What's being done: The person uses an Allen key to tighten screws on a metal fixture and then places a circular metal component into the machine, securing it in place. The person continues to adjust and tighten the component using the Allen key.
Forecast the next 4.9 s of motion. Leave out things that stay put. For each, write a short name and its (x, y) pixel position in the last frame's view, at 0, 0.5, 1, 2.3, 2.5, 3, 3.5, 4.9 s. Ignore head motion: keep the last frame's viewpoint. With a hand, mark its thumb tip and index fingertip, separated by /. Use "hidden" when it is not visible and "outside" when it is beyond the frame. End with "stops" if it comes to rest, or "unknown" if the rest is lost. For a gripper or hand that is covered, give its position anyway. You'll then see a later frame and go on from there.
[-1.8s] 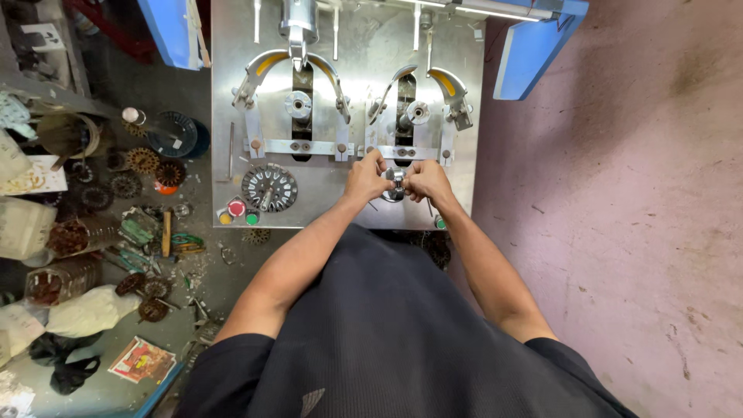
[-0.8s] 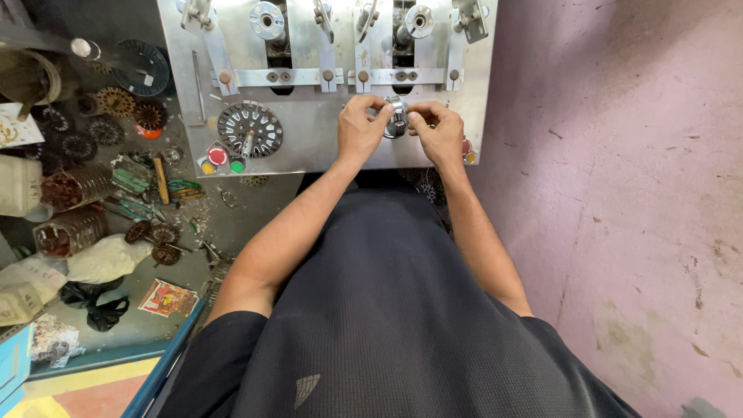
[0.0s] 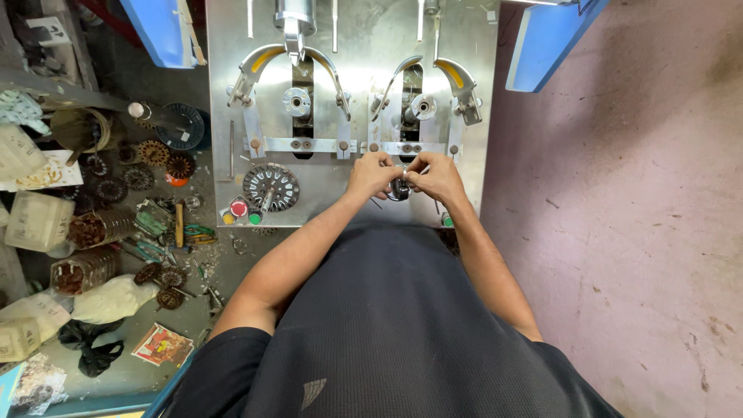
chrome cylindrical fixture: (399, 183) (400, 180) (404, 208) (447, 16) (449, 17) (444, 21) (446, 23) (426, 22)
left hand: (400, 170)/(391, 175) (382, 168)/(401, 196) (402, 194)/(401, 202) (420, 3)/(427, 13) (427, 4)/(439, 15) (433, 1)/(438, 11) outside/(434, 9) (357, 167)/(355, 162)
right hand: (409, 173)/(411, 173) (396, 184)/(404, 164) (413, 207)/(413, 202) outside outside outside outside (417, 165)/(424, 166)

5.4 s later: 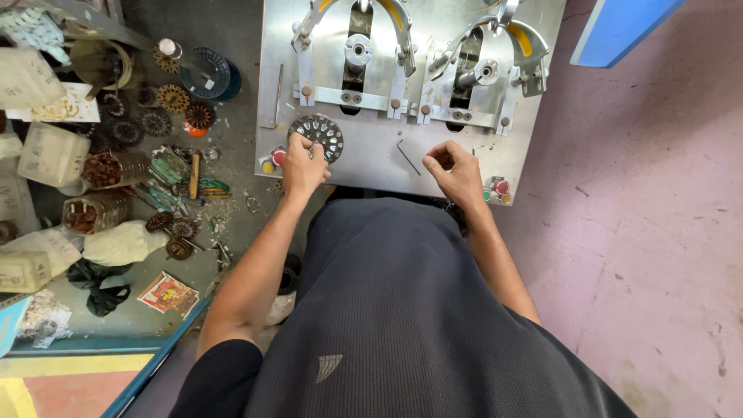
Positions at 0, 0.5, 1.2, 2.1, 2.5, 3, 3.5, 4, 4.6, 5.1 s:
chrome cylindrical fixture: (505, 12) (505, 12) (505, 12) (505, 12) (505, 12) (505, 12) (505, 12) (505, 12) outside outside
slotted round stator with shaft: (317, 138) (205, 139) (223, 191) (291, 129) (290, 122) (282, 119) stops
small screw: hidden (277, 93) (277, 93) (371, 144) (409, 150) (410, 141) (440, 107) hidden hidden hidden
left hand: (319, 141)/(310, 144) (149, 158)/(145, 171) (195, 197)/(191, 207) (281, 129)/(276, 135) (291, 127)/(286, 131) (355, 122)/(345, 119) (438, 103)/(437, 98) outside outside outside
right hand: (426, 157)/(431, 156) (435, 160)/(440, 159) (293, 137)/(281, 133) (375, 143)/(373, 138) (415, 148)/(415, 143) (411, 138)/(421, 134) (444, 113)/(444, 105) outside outside outside

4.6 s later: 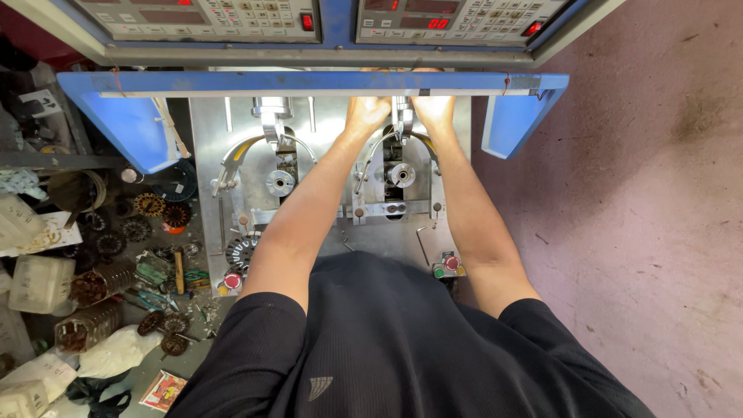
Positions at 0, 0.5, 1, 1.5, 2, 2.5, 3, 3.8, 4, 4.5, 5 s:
right hand: (411, 77)/(415, 74) (440, 77)/(443, 73) (412, 75)/(416, 72) (406, 76)/(412, 75) (405, 79)/(412, 75) (400, 78)/(407, 76) (401, 81)/(408, 78) (404, 86)/(403, 92) (404, 87)/(402, 93) (402, 81)/(405, 86) (399, 80)/(407, 83)

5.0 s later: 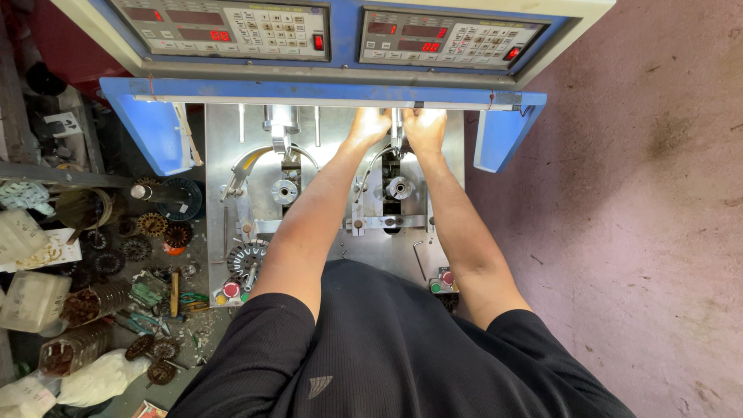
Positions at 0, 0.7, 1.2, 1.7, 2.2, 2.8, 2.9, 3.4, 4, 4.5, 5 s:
left hand: (393, 108)/(389, 93) (393, 106)/(389, 93) (393, 106)/(388, 92) (393, 108)/(389, 94) (394, 107)/(388, 95) (394, 107)/(389, 94) (393, 107)/(390, 94) (393, 107)/(390, 95) (393, 106)/(388, 93) (389, 107)/(392, 93) (406, 121)/(397, 106)
right hand: (403, 99)/(409, 102) (401, 101)/(408, 104) (401, 99)/(410, 97) (402, 99)/(413, 93) (401, 102)/(412, 96) (401, 101)/(415, 93) (401, 101)/(415, 93) (400, 100)/(413, 93) (400, 100)/(413, 92) (401, 97)/(412, 92) (434, 253)/(437, 248)

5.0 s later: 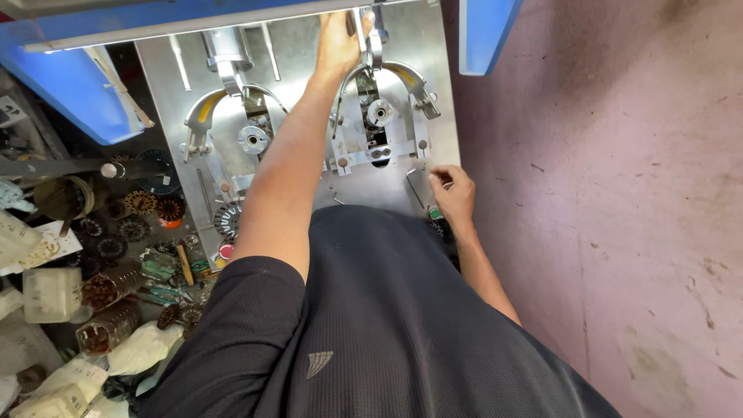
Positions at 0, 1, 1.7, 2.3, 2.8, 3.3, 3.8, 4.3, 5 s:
chrome cylindrical fixture: (370, 35) (367, 25) (364, 31) (362, 24) stops
slotted round stator with shaft: (229, 221) (229, 221) (229, 221) (229, 221) (229, 221) (229, 221) (229, 221) (236, 226) (304, 303)
larger Allen key: (413, 187) outside hidden hidden (373, 5) (379, 8) (377, 196) (330, 216) hidden
left hand: (371, 20)/(357, 3) (387, 24)/outside (380, 21)/outside (371, 22)/outside (367, 22)/outside (345, 19)/outside (233, 231)/(219, 230) (224, 244)/(221, 252) (262, 322)/(243, 317)
right hand: (431, 172)/(433, 165) outside outside outside (375, 4)/(385, 4) (369, 2)/(368, 8) (376, 187)/(380, 183) (327, 203)/(338, 198) (320, 382)/(275, 253)

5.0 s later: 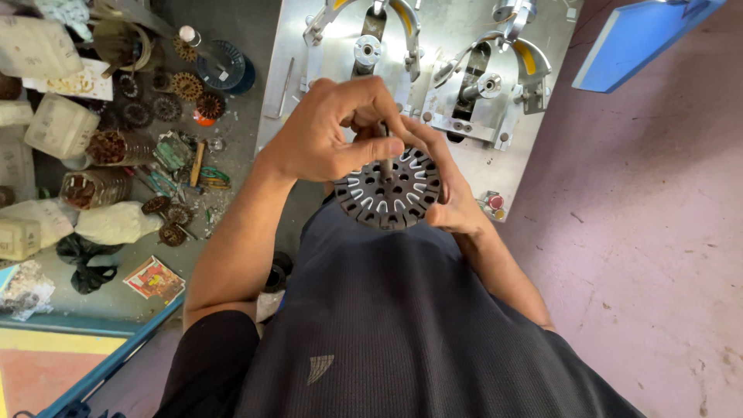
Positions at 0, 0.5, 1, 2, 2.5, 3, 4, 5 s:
slotted round stator with shaft: (388, 185) (440, 167) (470, 150) (503, 100) (492, 79) (485, 89) (487, 88) (489, 83)
left hand: (399, 144)/(385, 131) (492, 96)/(482, 79) (516, 85)/(496, 77) (532, 108)/(515, 102) (523, 85)/(512, 81) (489, 91)/(468, 84) (495, 74)/(481, 63) (498, 69)/(480, 61)
right hand: (431, 217)/(409, 113) (486, 212)/(505, 123) (539, 190)/(535, 111) (526, 85)/(547, 71) (518, 58)/(538, 39) (514, 65)/(529, 42) (515, 67)/(534, 52) (515, 62)/(525, 53)

